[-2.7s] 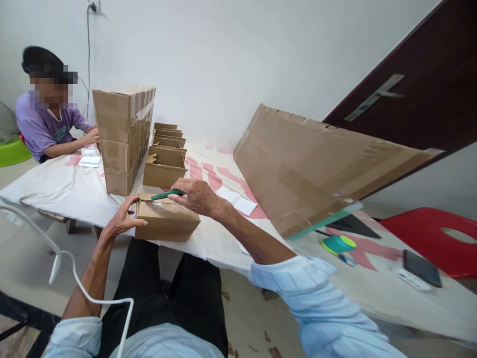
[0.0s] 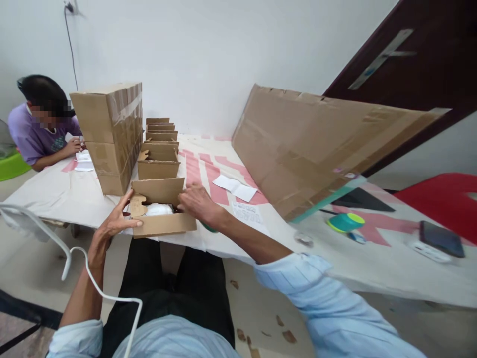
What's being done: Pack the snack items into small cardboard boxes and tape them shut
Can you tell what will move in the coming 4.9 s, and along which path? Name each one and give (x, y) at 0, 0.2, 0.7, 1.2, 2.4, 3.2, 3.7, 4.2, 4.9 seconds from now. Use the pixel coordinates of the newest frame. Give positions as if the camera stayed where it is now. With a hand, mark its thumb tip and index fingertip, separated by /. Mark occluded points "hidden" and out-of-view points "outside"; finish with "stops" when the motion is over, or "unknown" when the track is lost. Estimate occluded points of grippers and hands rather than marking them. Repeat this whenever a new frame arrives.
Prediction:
small cardboard box: (162, 212) (163, 211) (164, 213) (161, 213) (166, 215) (172, 212) stops
pink soft pack with white lid: (160, 210) (160, 210) (158, 210) hidden (180, 193) (184, 170) (177, 145) (166, 171) (164, 161)
left hand: (141, 221)/(133, 190) (140, 222)/(133, 190) (134, 228)/(133, 191) (145, 226)/(132, 189) (149, 226)/(137, 186) (163, 191)/(147, 149) (162, 157)/(141, 124) (160, 175)/(154, 157) (158, 166)/(151, 146)
right hand: (178, 205)/(182, 206) (170, 214)/(171, 207) (170, 215)/(166, 210) unknown

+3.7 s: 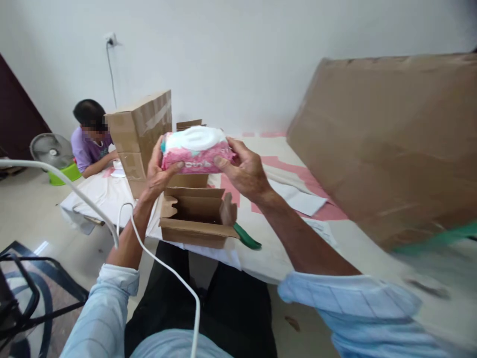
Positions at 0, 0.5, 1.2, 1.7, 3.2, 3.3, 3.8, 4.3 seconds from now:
small cardboard box: (198, 219) (198, 219) (198, 219) (198, 219) (193, 227) (193, 226) (188, 207) (178, 194)
pink soft pack with white lid: (196, 151) (189, 176) (186, 166) (187, 137) (187, 184) (188, 184) (185, 179) hidden
left hand: (181, 164)/(163, 133) (184, 181)/(179, 162) (181, 172)/(175, 151) (176, 156)/(159, 115) (186, 189)/(176, 175) (187, 187)/(178, 175) (158, 193)/(157, 193) (186, 215)/(182, 215)
right hand: (207, 160)/(211, 139) (198, 176)/(200, 173) (198, 167)/(195, 159) (207, 145)/(211, 112) (224, 211)/(213, 208) (223, 210)/(214, 208) (215, 194)/(210, 196) (201, 168)/(200, 173)

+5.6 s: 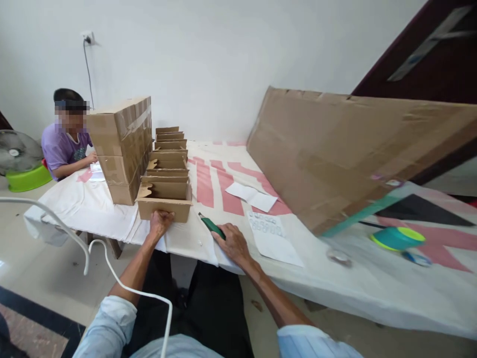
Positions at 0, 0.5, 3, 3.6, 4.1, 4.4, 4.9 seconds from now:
green utility knife: (212, 227) (214, 221) (215, 222) (219, 219) (223, 223) stops
left hand: (173, 213)/(172, 223) (172, 203)/(172, 212) (168, 190)/(166, 197) (171, 208)/(173, 206) (183, 233)/(186, 231) (192, 240)/(194, 236) (200, 243)/(197, 246)
right hand: (214, 231)/(215, 230) (212, 227)/(213, 224) (215, 231)/(215, 230) (214, 233)/(210, 232) (205, 241)/(206, 245) (205, 241)/(204, 245) (199, 241)/(200, 245)

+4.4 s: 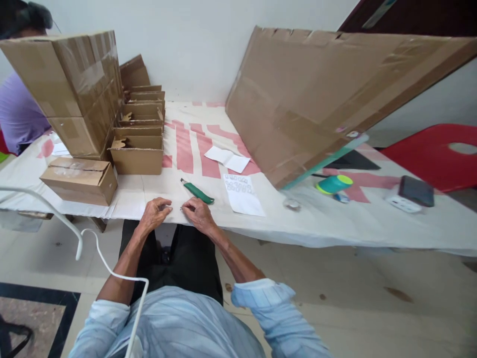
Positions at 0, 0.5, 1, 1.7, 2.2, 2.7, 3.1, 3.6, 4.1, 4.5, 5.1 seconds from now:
small scrap of clear tape: (177, 208) (175, 211) (175, 213) (175, 211) (182, 210) (187, 212) (237, 187) (230, 185) stops
left hand: (171, 209)/(172, 205) (178, 211)/(176, 214) (176, 209)/(173, 213) (179, 211)/(175, 215) (183, 209)/(179, 213) (189, 211)/(186, 216) (171, 204)/(170, 208) stops
right hand: (183, 208)/(182, 211) (177, 210)/(179, 212) (177, 211)/(178, 213) (176, 210)/(177, 212) (182, 207)/(182, 210) (189, 209)/(187, 212) (236, 187)/(238, 192) (233, 187)/(232, 190) (231, 187)/(230, 187) (231, 188)/(229, 189) (231, 188)/(227, 190)

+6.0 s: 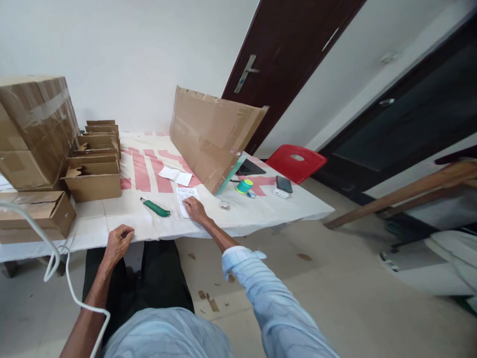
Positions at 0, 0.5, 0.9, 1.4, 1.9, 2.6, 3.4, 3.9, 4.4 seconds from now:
small scrap of clear tape: (183, 203) (186, 203) (180, 208) (224, 201) (226, 200) hidden hidden hidden hidden
crumpled wad of clear tape: (224, 205) (224, 205) (224, 205) (224, 205) (224, 205) (219, 201) (128, 249) (122, 256) (125, 256)
left hand: (132, 233)/(134, 234) (132, 233)/(134, 235) (133, 232)/(134, 234) (134, 229)/(133, 231) (135, 228)/(133, 230) (136, 229)/(136, 230) (132, 260)/(130, 244) (129, 264)/(129, 241) (127, 260)/(123, 248)
right hand: (185, 204)/(183, 206) (186, 203)/(185, 204) (179, 206)/(180, 207) (224, 199)/(224, 199) (226, 198)/(225, 200) (217, 196)/(220, 195) (136, 246)/(136, 244) (128, 251)/(124, 253) (134, 245)/(134, 250)

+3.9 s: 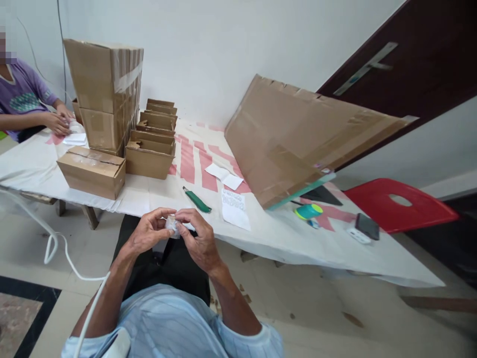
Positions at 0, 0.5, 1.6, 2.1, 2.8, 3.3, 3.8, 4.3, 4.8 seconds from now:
crumpled wad of clear tape: (173, 225) (176, 226) (181, 220) (186, 225) (185, 224) (182, 225) (182, 221) (181, 231) (179, 223)
left hand: (178, 234)/(178, 215) (177, 229)/(170, 219) (178, 220)/(182, 213) (188, 225)/(194, 216) (186, 225)/(192, 223) (186, 226)/(189, 223) (185, 225)/(188, 218) (178, 233)/(191, 223) (184, 225)/(184, 221)
right hand: (178, 222)/(174, 223) (186, 219)/(185, 223) (182, 224)/(185, 212) (184, 226)/(187, 223) (186, 230)/(187, 224) (185, 233)/(184, 223) (187, 223)/(182, 219) (186, 228)/(172, 224) (182, 217)/(167, 217)

